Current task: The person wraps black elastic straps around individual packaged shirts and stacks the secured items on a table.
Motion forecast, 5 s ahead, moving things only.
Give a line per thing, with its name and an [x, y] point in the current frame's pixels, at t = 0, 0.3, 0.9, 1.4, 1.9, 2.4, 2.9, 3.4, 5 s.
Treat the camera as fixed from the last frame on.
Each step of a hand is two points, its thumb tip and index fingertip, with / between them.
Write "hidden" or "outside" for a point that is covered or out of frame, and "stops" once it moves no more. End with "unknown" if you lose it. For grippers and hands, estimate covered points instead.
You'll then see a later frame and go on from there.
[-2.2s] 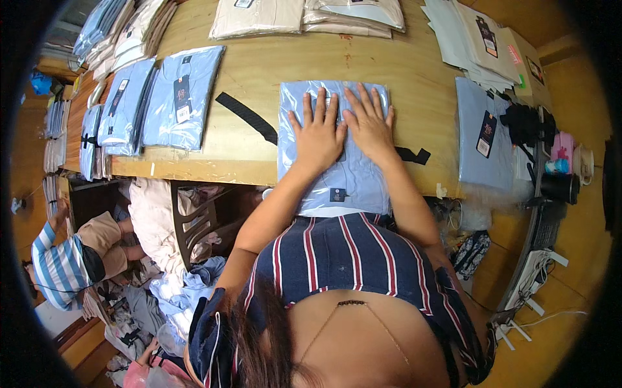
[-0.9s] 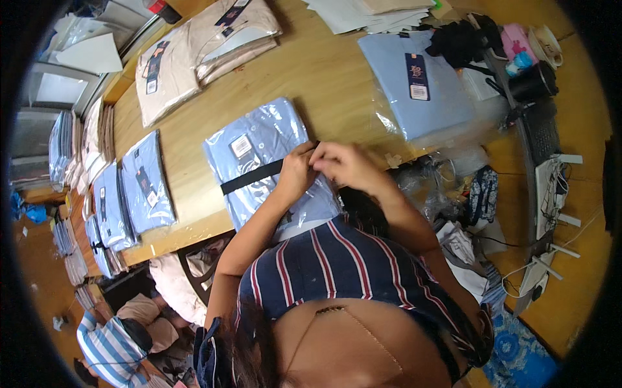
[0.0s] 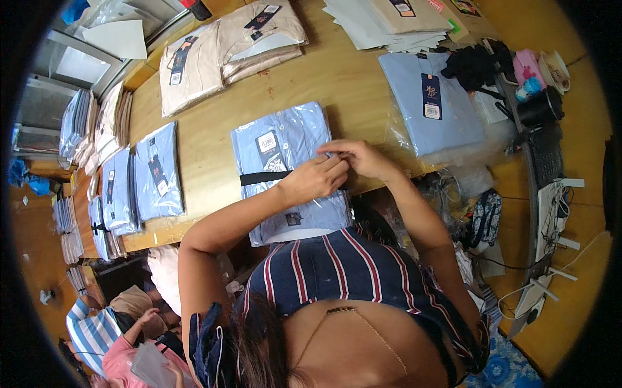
stack of packaged blue shirts: [290, 171] [290, 171] [290, 171] [290, 171] [290, 171] [290, 171] [303, 167] [327, 43] [339, 45]
black elastic strap: [270, 177] [266, 176] [270, 169] [272, 168] [271, 170] [285, 169] [305, 163] [309, 18] [330, 9]
left hand: [333, 184]/[337, 176] [322, 179]/[325, 170] [335, 150]/[327, 146] [337, 156]/[334, 153] [331, 167]/[332, 157] [345, 159]/[343, 152] [279, 178]/[260, 169] [279, 60]/[276, 51] [200, 130]/[210, 137]
right hand: [339, 158]/[329, 152] [340, 160]/[336, 153] [358, 162]/[361, 163] [348, 152]/[343, 145] [353, 159]/[350, 157] [350, 152]/[343, 149] [354, 149]/[358, 146] [440, 60]/[433, 41] [332, 71]/[335, 77]

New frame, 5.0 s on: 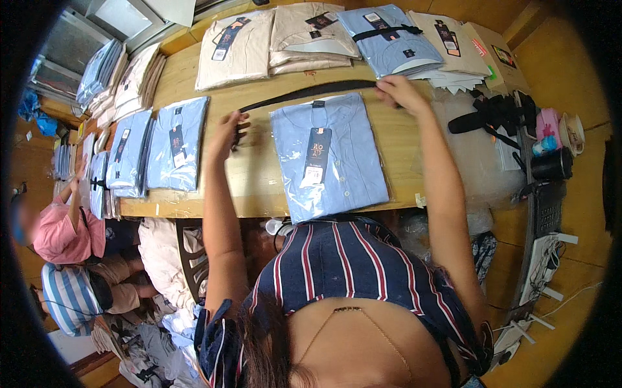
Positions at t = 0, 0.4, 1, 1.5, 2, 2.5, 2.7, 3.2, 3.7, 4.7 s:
stack of packaged blue shirts: [327, 155] [327, 155] [327, 155] [326, 165] [353, 166] [324, 169] stops
black elastic strap: [309, 91] [305, 108] [261, 135] [245, 134] [260, 131] [306, 163] [309, 163] [294, 161] [293, 156] [309, 152]
left hand: [241, 108]/[248, 118] [269, 139]/[265, 152] [255, 133]/[265, 92] [230, 96]/[236, 88] [221, 89]/[223, 74] [372, 189]/[375, 175] [371, 186]/[372, 178] [362, 178]/[361, 171] [349, 165]/[351, 157] [376, 168]/[372, 163]
right hand: [384, 91]/[384, 97] [364, 119]/[363, 121] [376, 156]/[381, 152] [361, 168]/[365, 162] [387, 171]/[393, 164] [384, 191]/[380, 186] [386, 163]/[380, 152] [370, 197]/[369, 192] [389, 158]/[387, 154] [391, 174]/[391, 172]

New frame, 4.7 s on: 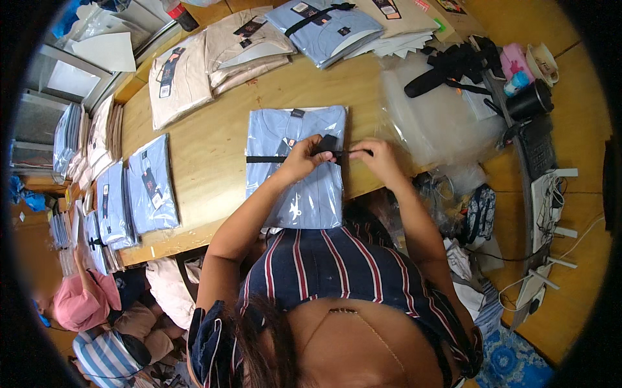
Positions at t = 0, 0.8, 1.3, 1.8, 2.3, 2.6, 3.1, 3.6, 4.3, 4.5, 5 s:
stack of packaged blue shirts: [295, 168] [295, 168] [295, 168] [310, 148] [313, 23] stops
stack of packaged blue shirts: [152, 184] [152, 184] [152, 184] [152, 184] [157, 186] [239, 153] [285, 136] [275, 169] stops
black elastic strap: [272, 159] [278, 162] [277, 152] [292, 141] [295, 7] stops
black elastic strap: hidden hidden hidden hidden hidden [424, 84] [421, 77] [297, 163] [265, 110] [243, 206] [236, 170]
left hand: [333, 156]/[329, 151] [330, 154]/[333, 143] [324, 160]/[327, 150] [276, 154]/[258, 139] [186, 192]/[173, 187] [246, 190]/[234, 171] [287, 151]/[282, 124] [248, 187]/[248, 194] [225, 156]/[230, 163] [234, 213]/[230, 217] [205, 164]/[202, 143]
right hand: [351, 156]/[351, 153] [340, 150]/[334, 144] [342, 145]/[343, 140] [344, 145]/[339, 107] [428, 6]/outside [447, 84]/[445, 75] [399, 85]/[403, 84] [355, 141]/[347, 132] [306, 88]/[306, 95] [337, 119]/[339, 125] [348, 146]/[353, 143]

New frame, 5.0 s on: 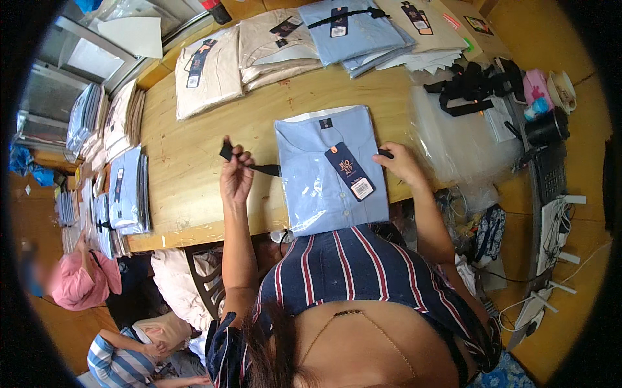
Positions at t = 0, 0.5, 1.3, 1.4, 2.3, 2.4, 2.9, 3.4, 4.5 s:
stack of packaged blue shirts: [331, 170] [331, 170] [331, 170] [331, 170] [331, 170] [331, 170] [331, 170] [331, 170] [371, 15]
black elastic strap: [262, 169] [283, 178] [280, 174] [282, 170] [291, 164] [292, 164] [287, 166] [292, 170] [369, 5]
left hand: [233, 160]/[231, 139] [346, 172]/[351, 163] [344, 178]/[346, 174] [343, 181]/[347, 177] [362, 168]/[355, 162] [363, 171]/[357, 165] [356, 177]/[351, 171] [355, 178]/[358, 168] [136, 208]/[141, 215]
right hand: [374, 156]/[379, 154] [355, 179]/[353, 171] [359, 177]/[355, 172] [360, 164]/[350, 155] [374, 178]/[376, 181] [371, 172]/[372, 175] [367, 190]/[367, 187] [361, 168]/[357, 162] [421, 2]/outside

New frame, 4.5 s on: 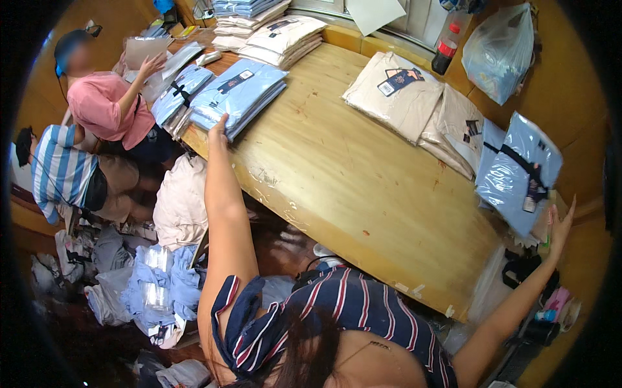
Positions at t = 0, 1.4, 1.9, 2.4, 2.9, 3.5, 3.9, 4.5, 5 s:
stack of packaged blue shirts: [520, 175] [508, 178] stops
stack of packaged blue shirts: [238, 95] [444, 229] [415, 243] [434, 252] [434, 252] [434, 252] [434, 252] [420, 255] [414, 252]
black elastic strap: hidden hidden [514, 282] [454, 279] [442, 181] [378, 224] [375, 218] [387, 209] [401, 237]
left hand: [225, 114]/[219, 121] [400, 234]/[402, 220] [395, 223]/[393, 198] [405, 255]/[399, 257] [402, 157]/[397, 163] [372, 230]/[366, 231] [375, 224]/[389, 203] [401, 169]/[402, 185] [432, 274]/[445, 270]
right hand: [554, 202]/[568, 192] [445, 263]/[463, 250] [503, 273]/[508, 274] [495, 294]/[492, 291] [471, 201]/[469, 203] [459, 283]/[458, 288] [458, 255]/[457, 255] [433, 262]/[452, 246] [437, 287]/[437, 284]

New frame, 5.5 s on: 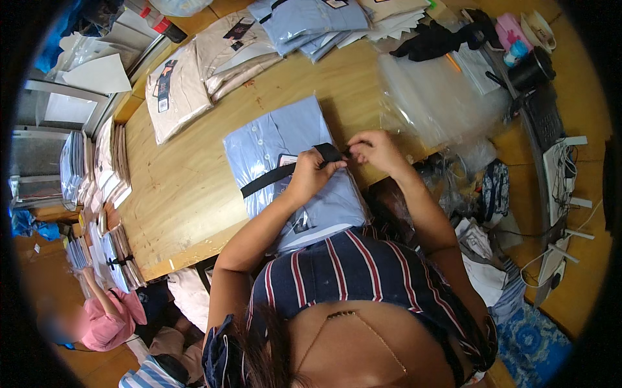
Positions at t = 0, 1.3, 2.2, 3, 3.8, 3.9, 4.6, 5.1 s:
stack of packaged blue shirts: [294, 175] [294, 175] [294, 175] [294, 175] [294, 175] [294, 175] [294, 175] [294, 100]
black elastic strap: [272, 178] [254, 182] [257, 181] [255, 182] [251, 182] [253, 182] [261, 178] [283, 92]
left hand: [339, 161]/[336, 157] [318, 170]/[320, 163] [315, 164]/[317, 156] [326, 153]/[326, 151] [328, 162]/[323, 156] [323, 169]/[325, 159] [306, 173]/[304, 169] [252, 124]/[228, 113]
right hand: [356, 145]/[352, 140] [329, 154]/[316, 144] [325, 154]/[320, 142] [342, 152]/[340, 150] [343, 179]/[345, 176] [337, 174]/[341, 171] [335, 141]/[333, 136] [340, 74]/[341, 53]

